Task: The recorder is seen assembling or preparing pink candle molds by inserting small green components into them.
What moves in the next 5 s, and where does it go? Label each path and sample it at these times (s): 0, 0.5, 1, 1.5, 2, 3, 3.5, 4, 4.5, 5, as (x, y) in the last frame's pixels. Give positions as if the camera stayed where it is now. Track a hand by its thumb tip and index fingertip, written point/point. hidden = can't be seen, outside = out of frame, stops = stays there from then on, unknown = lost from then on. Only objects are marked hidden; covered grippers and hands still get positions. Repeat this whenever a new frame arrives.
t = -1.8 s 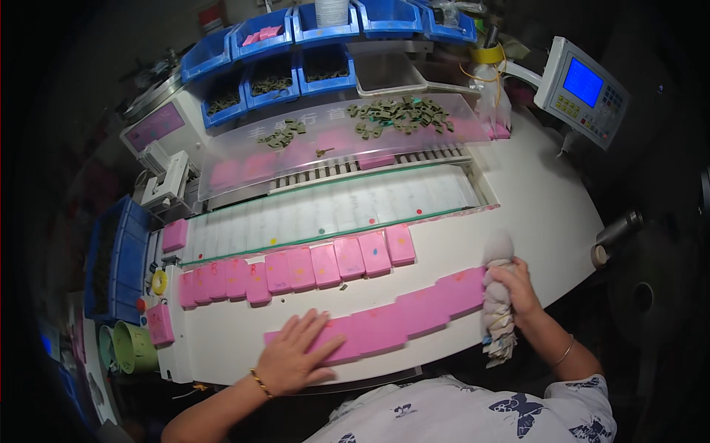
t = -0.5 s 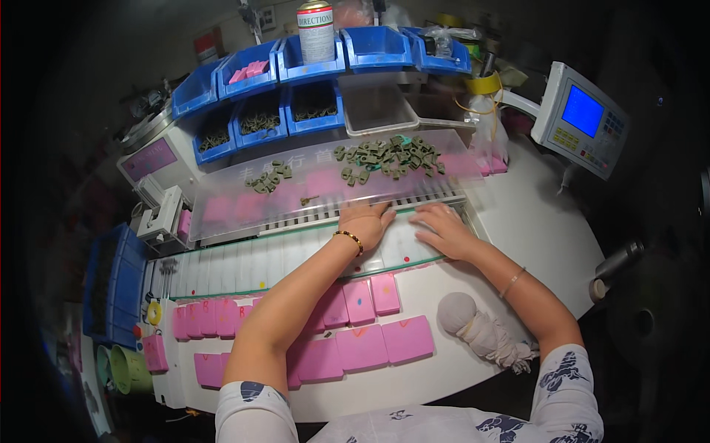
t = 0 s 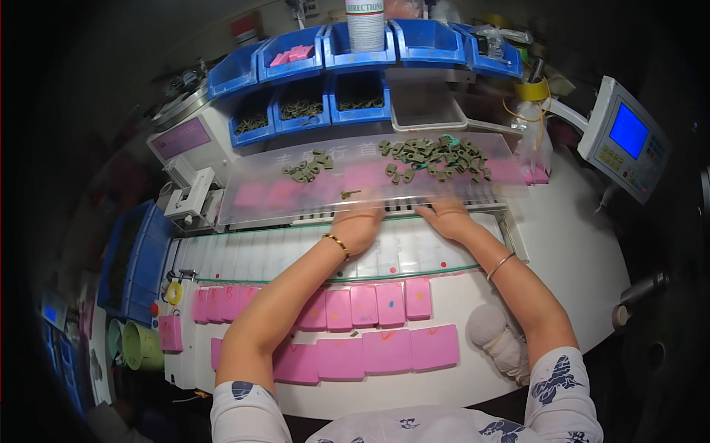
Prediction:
pink mold with yellow cavity: (434, 347) (434, 347) (434, 347) (434, 347) (434, 347) (433, 348) (399, 357) (398, 351) (408, 368) (410, 396)
pink rectangular mold: (359, 206) (314, 205) (252, 205) (279, 189) (273, 192) hidden hidden hidden hidden hidden
green wax casting: hidden hidden hidden hidden hidden hidden hidden (401, 338) (404, 345) (398, 376)
left hand: (385, 212)/(379, 200) (333, 188)/(320, 180) (282, 213)/(262, 189) (305, 198)/(286, 177) (287, 202)/(278, 184) (405, 363)/(408, 323) (394, 367)/(402, 344) (388, 329)/(394, 327) (385, 331)/(394, 337) (397, 341)/(417, 340)
right hand: (416, 211)/(424, 202) (435, 247)/(432, 227) (544, 277)/(550, 259) (536, 281)/(547, 261) (528, 280)/(541, 261) (439, 359)/(436, 328) (412, 371)/(407, 356) (419, 379)/(414, 369) (418, 353)/(436, 328) (412, 394)/(411, 381)

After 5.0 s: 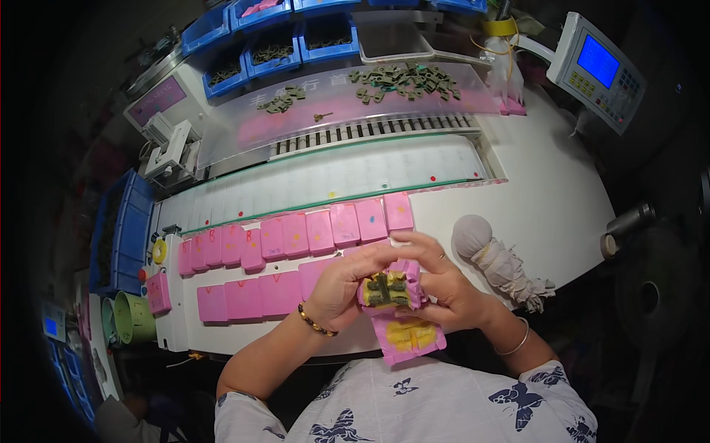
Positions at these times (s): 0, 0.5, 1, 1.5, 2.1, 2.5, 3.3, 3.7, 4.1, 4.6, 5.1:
pink mold with yellow cavity: (401, 310) (412, 296) (405, 298) (439, 278) (419, 272) stops
green wax casting: (386, 290) (399, 271) (354, 256) (322, 243) (378, 253) (393, 268) (452, 247) (410, 256) (381, 259) (388, 270) (395, 278)
pink insert with blue pins: hidden hidden (337, 254) (307, 251) (353, 255) (379, 269) (305, 242) (359, 262) hidden hidden hidden
left hand: (380, 251)/(401, 250) (409, 292)/(406, 243) (377, 260)/(368, 232) (342, 239)/(340, 231) (370, 256)/(373, 227) (392, 277)/(382, 253) (301, 239)/(301, 232) (373, 260)/(364, 241) (386, 266)/(381, 254) (378, 274)/(385, 261) (380, 283)/(391, 268)
right hand: (403, 311)/(399, 294) (406, 299)/(412, 278) (401, 296)/(407, 277) (447, 276)/(448, 258) (407, 278)/(417, 253) (396, 272)/(394, 252) (438, 254)/(439, 243) (418, 245)/(401, 236) (405, 256)/(395, 238) (409, 273)/(409, 265) (411, 280)/(419, 278)

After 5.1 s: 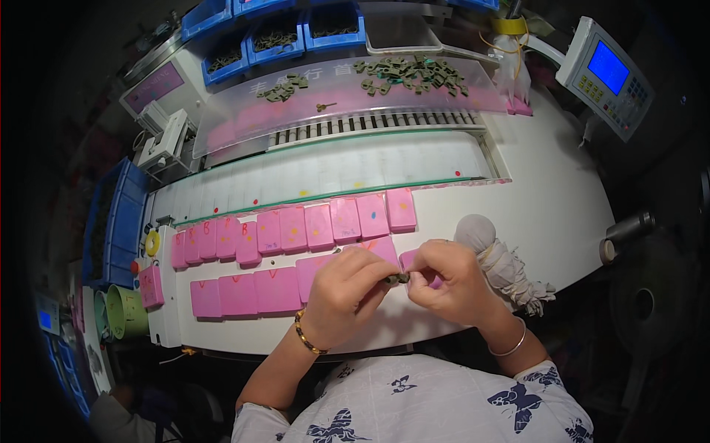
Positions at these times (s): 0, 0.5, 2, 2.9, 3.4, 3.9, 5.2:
white cloth powder pouch: (499, 260) (499, 260) (499, 260) (499, 260) (499, 260) (501, 259) (481, 239)
pink mold with yellow cavity: (422, 270) (422, 270) (418, 278) (434, 252) (430, 253) (437, 256) (431, 263)
green wax casting: (397, 278) (387, 260) (91, 236) hidden hidden hidden hidden
left hand: (381, 282)/(393, 268) (380, 267)/(378, 251) (94, 242)/(87, 236) (421, 274)/(424, 242) (415, 291)/(421, 228) (420, 308)/(411, 218) (420, 307)/(394, 202)
right hand: (413, 280)/(422, 278) (409, 252)/(411, 249) (440, 293)/(429, 241) (445, 277)/(440, 266) (429, 314)/(428, 290) (487, 276)/(485, 230) (459, 258)/(428, 234)

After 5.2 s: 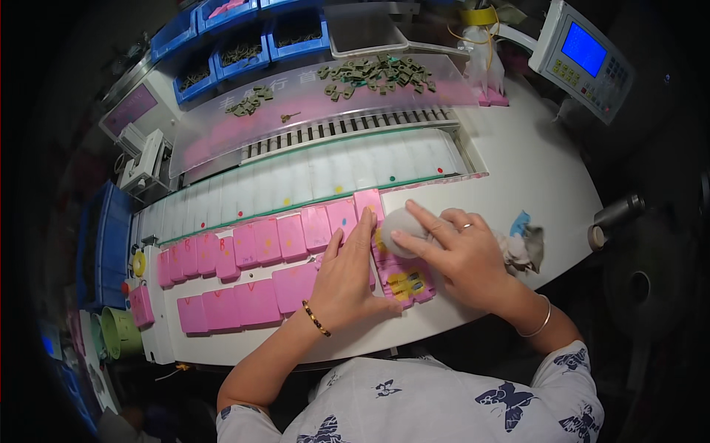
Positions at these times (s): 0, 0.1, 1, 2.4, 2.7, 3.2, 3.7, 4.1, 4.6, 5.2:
white cloth powder pouch: (455, 238) (465, 229) (488, 246) stops
pink mold with yellow cavity: (402, 267) (399, 263) (404, 253) hidden (405, 258) (415, 259) (427, 252) (435, 290) (388, 270) (376, 287)
pink insert with blue pins: hidden hidden (324, 266) (458, 226) (432, 272) (433, 297) (454, 278) (436, 284) (408, 293) (420, 260)
left hand: (400, 310)/(363, 207) (398, 309)/(363, 208) (410, 304)/(407, 262) unknown
right hand: (434, 260)/(399, 238) (436, 251)/(405, 223) (336, 266)/(318, 254) (462, 224)/(465, 219) (436, 278)/(438, 269) (433, 293)/(433, 287) (452, 280)/(462, 272) (465, 286)/(470, 279) (413, 317)/(402, 309) (420, 277)/(425, 263)

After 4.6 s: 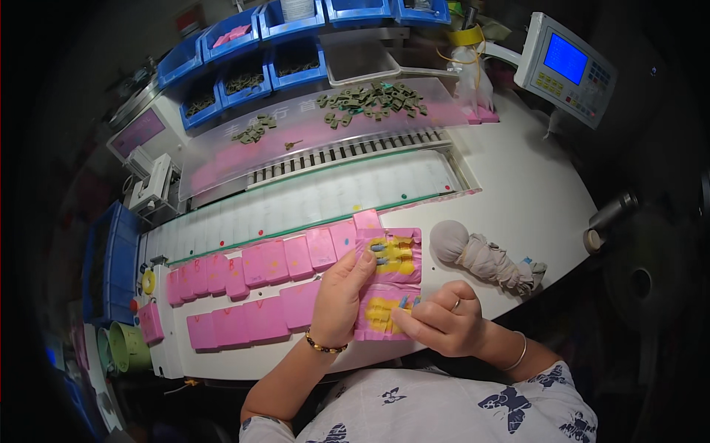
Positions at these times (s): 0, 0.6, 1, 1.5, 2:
pink mold with yellow cavity: (388, 284) (378, 300) (379, 301) (384, 307) (386, 309)
pink insert with blue pins: (408, 305) (418, 273) (419, 273) (407, 283) (406, 281)
left hand: (369, 251)/(391, 249) (363, 277)/(375, 271) (364, 279)/(376, 271) (372, 289)/(378, 275) (371, 290)/(379, 278)
right hand: (414, 326)/(403, 318) (419, 289)/(422, 275) (422, 279)/(430, 262) (409, 283)/(411, 268) (406, 279)/(403, 268)

